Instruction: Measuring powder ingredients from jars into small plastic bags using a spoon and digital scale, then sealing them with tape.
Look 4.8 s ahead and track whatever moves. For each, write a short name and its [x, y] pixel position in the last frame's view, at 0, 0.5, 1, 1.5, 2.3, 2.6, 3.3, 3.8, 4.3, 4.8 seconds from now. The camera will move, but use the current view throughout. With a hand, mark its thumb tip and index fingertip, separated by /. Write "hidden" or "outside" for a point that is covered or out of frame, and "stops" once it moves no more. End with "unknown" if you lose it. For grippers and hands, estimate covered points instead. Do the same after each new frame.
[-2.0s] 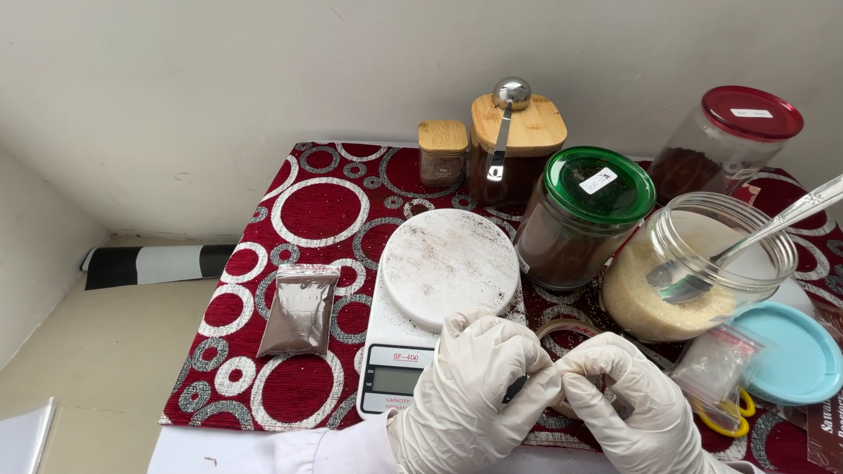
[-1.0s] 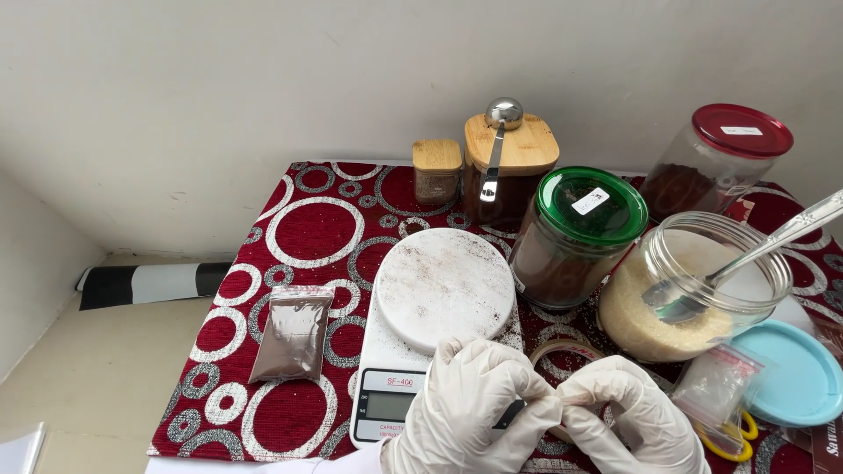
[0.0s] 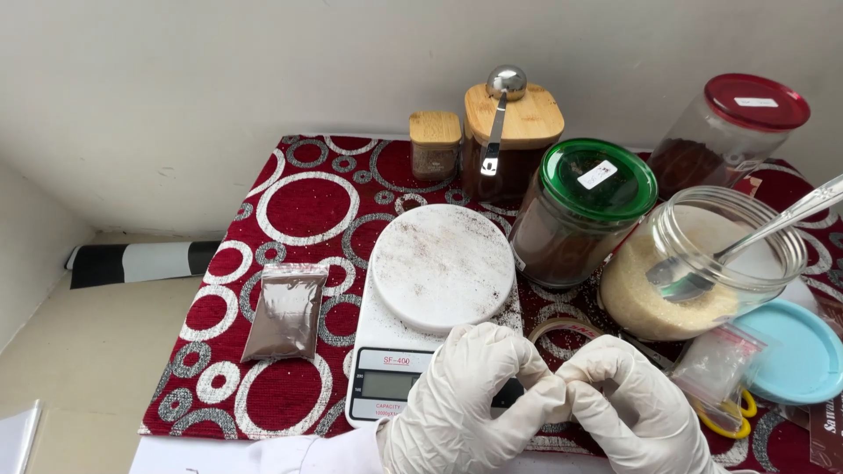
plastic bag of brown powder: [286, 315] [286, 315] [286, 315] [286, 315] [286, 315] [291, 312] [299, 308] [405, 379] outside outside
small plastic bag of sugar: [560, 400] [552, 393] [558, 393] [560, 394] [565, 386] [568, 380] [576, 367] [609, 366] [611, 348] [552, 472]
left hand: [560, 391]/[540, 382] [546, 385]/[533, 384] [548, 373]/[536, 372] [560, 379]/[548, 379] [583, 404]/[556, 370] [351, 263]/[361, 260] [285, 262]/[277, 269] [387, 322]/[401, 286] [560, 417]/[574, 392] [541, 374]/[561, 346]
right hand: [575, 386]/[564, 389] [568, 394]/[562, 384] [580, 373]/[570, 372] [571, 381]/[569, 379] [591, 387]/[588, 370] [597, 383]/[597, 375] [605, 369]/[598, 357] [638, 348]/[635, 343] [639, 331]/[630, 328] [545, 440]/[538, 422]

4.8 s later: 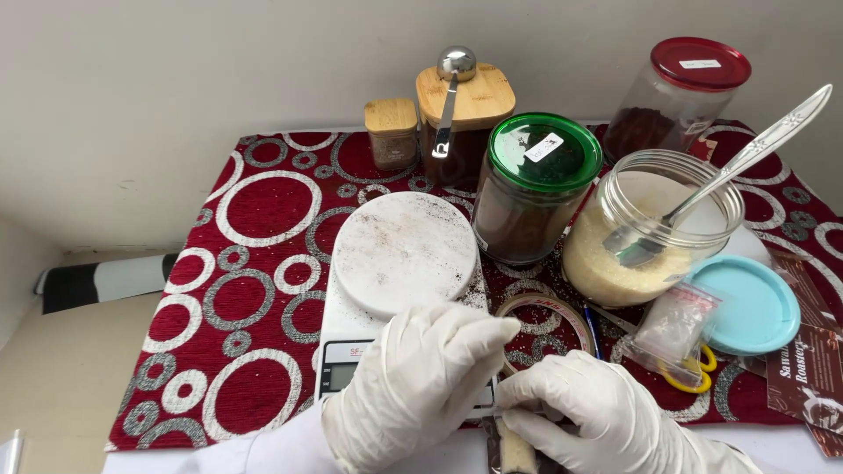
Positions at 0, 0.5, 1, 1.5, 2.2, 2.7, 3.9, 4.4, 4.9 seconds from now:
roll of clear tape: [543, 336] [543, 336] [543, 336] [543, 336] [552, 338] [473, 272] [526, 321] [533, 309] [491, 361]
left hand: [494, 351]/[508, 320] [479, 353]/[500, 323] [490, 351]/[499, 316] [493, 346]/[505, 314] [492, 350]/[505, 317] [477, 327]/[488, 280] [508, 378]/[517, 348] [488, 359]/[472, 294] [460, 340]/[487, 309]
right hand: [508, 415]/[500, 398] outside unknown

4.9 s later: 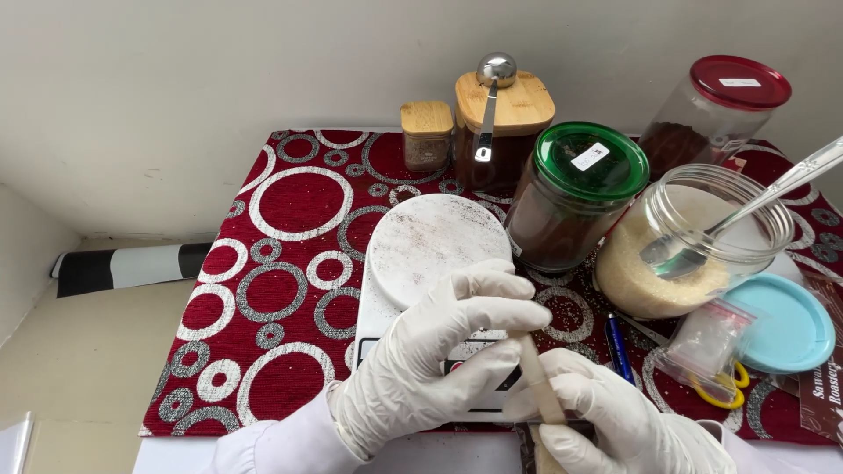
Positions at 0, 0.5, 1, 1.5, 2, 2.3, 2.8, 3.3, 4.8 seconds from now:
roll of clear tape: [533, 371] [530, 361] [529, 371] [536, 376] [537, 367] [523, 343] [520, 339] [522, 351] [528, 366]
left hand: [509, 349]/[539, 318] [516, 354]/[531, 320] [527, 379]/[535, 340] [535, 390]/[548, 354] [540, 375]/[546, 344] [537, 370]/[540, 345] [517, 347]/[525, 331] [538, 387]/[550, 351] [548, 403]/[548, 369]
right hand: [557, 431]/[516, 407] [560, 396]/[524, 374] [561, 394]/[547, 415] [589, 383]/[504, 345] [563, 386]/[540, 339] [556, 388]/[535, 353] [547, 391]/[522, 348] [563, 398]/[547, 366] [566, 393]/[528, 379]

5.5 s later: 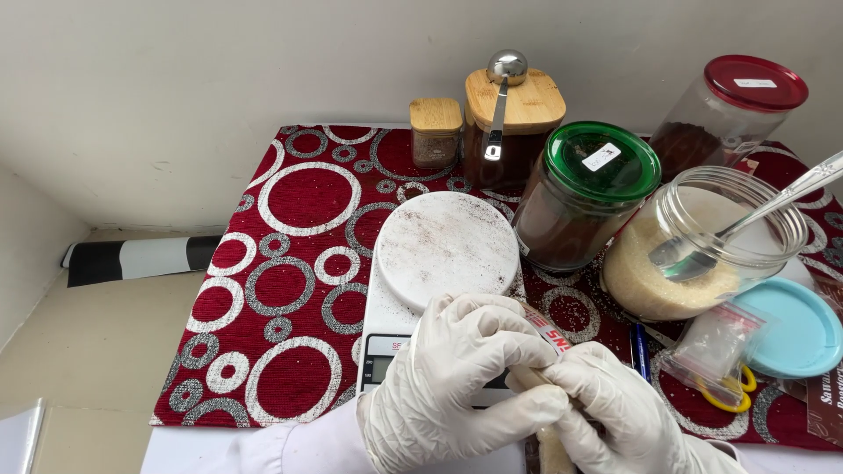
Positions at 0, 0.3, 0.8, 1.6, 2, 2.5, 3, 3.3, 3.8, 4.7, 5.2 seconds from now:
roll of clear tape: [533, 346] [543, 340] [549, 340] [556, 352] [546, 357] stops
left hand: [563, 397]/[550, 362] [549, 390]/[541, 364] [550, 393]/[546, 366] [564, 404]/[576, 371] [552, 400]/[570, 358] [559, 407]/[573, 359] [565, 395]/[573, 365] [554, 409]/[559, 383] [555, 403]/[560, 361] [562, 407]/[575, 363] [569, 413]/[578, 372]
right hand: [559, 419]/[553, 366] [548, 402]/[538, 362] [547, 402]/[536, 364] [573, 403]/[560, 375] [582, 404]/[555, 393] [581, 407]/[552, 392] [572, 400]/[563, 408] [571, 408]/[547, 381] [576, 414]/[546, 385] [582, 413]/[530, 370] [588, 418]/[521, 379]

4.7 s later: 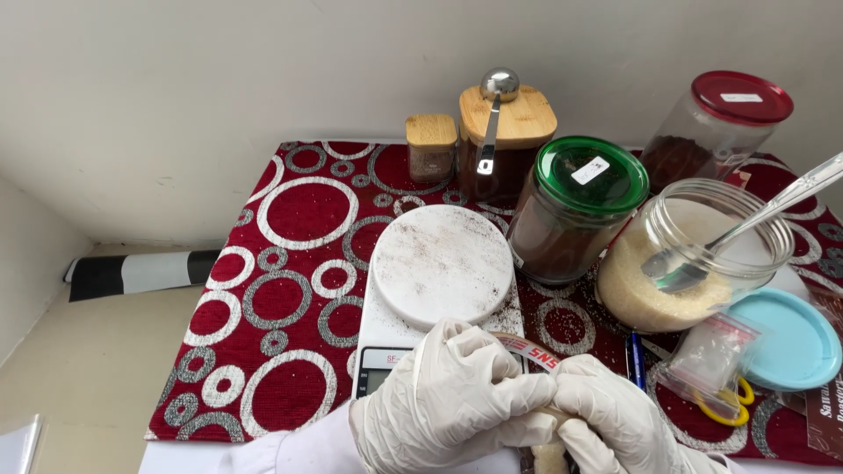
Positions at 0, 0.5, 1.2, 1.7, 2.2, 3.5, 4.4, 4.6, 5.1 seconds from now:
roll of clear tape: [536, 375] [534, 376] [535, 377] [532, 371] [559, 331] [566, 340] [561, 328] [564, 326] [570, 334]
left hand: [553, 423]/[565, 378] [560, 429]/[568, 388] [560, 431]/[562, 382] [562, 430]/[562, 389] [545, 371]/[559, 338] [531, 369]/[537, 340] [524, 358]/[531, 335] [531, 361]/[536, 325] [535, 353]/[534, 335]
right hand: [573, 430]/[521, 385] [577, 435]/[512, 395] [600, 421]/[519, 407] [571, 421]/[529, 408] [559, 393]/[563, 355] [539, 398]/[552, 341] [556, 395]/[560, 339] [550, 389]/[559, 334] [541, 385]/[553, 334]

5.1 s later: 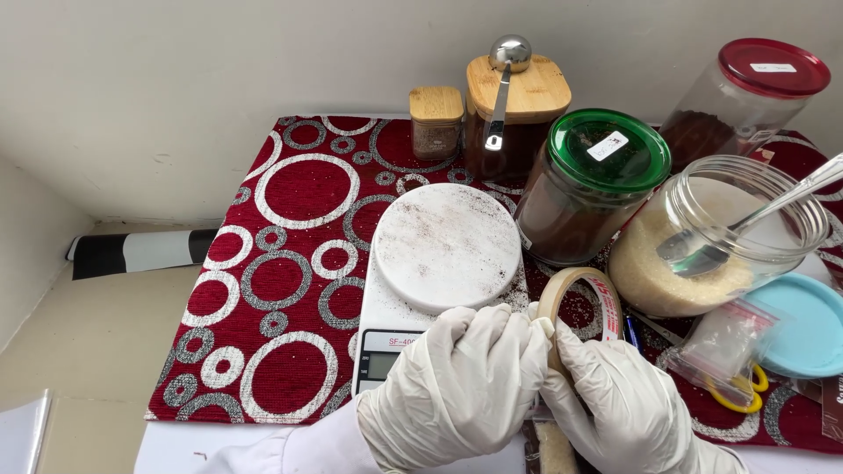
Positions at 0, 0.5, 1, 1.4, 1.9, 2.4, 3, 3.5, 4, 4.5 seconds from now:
roll of clear tape: [580, 321] [570, 323] [557, 335] [560, 338] [566, 340] [567, 344] [568, 354] [575, 373] [567, 366] [589, 376]
bunch of empty zip bags: [726, 340] [726, 340] [726, 340] [726, 340] [713, 337] outside outside stops
yellow-handled scissors: [728, 383] [728, 383] [728, 383] [728, 383] [728, 383] [728, 383] [702, 361] outside [610, 448] [740, 447]
left hand: [543, 342]/[543, 322] [529, 334]/[521, 342] [537, 230]/[522, 261] [552, 219]/[545, 243] [593, 369]/[555, 261] [576, 329]/[576, 264] [599, 364]/[571, 271] [592, 279]/[578, 281] [594, 276]/[581, 275] [586, 282]/[573, 282]
right hand: [547, 372]/[561, 320] [549, 372]/[556, 323] [555, 367]/[540, 333] [553, 362]/[536, 356] [668, 368]/[724, 307] [767, 369]/[796, 319] [726, 391]/[720, 337] [632, 411]/[614, 395] [590, 405]/[555, 366] [683, 402]/[673, 364]

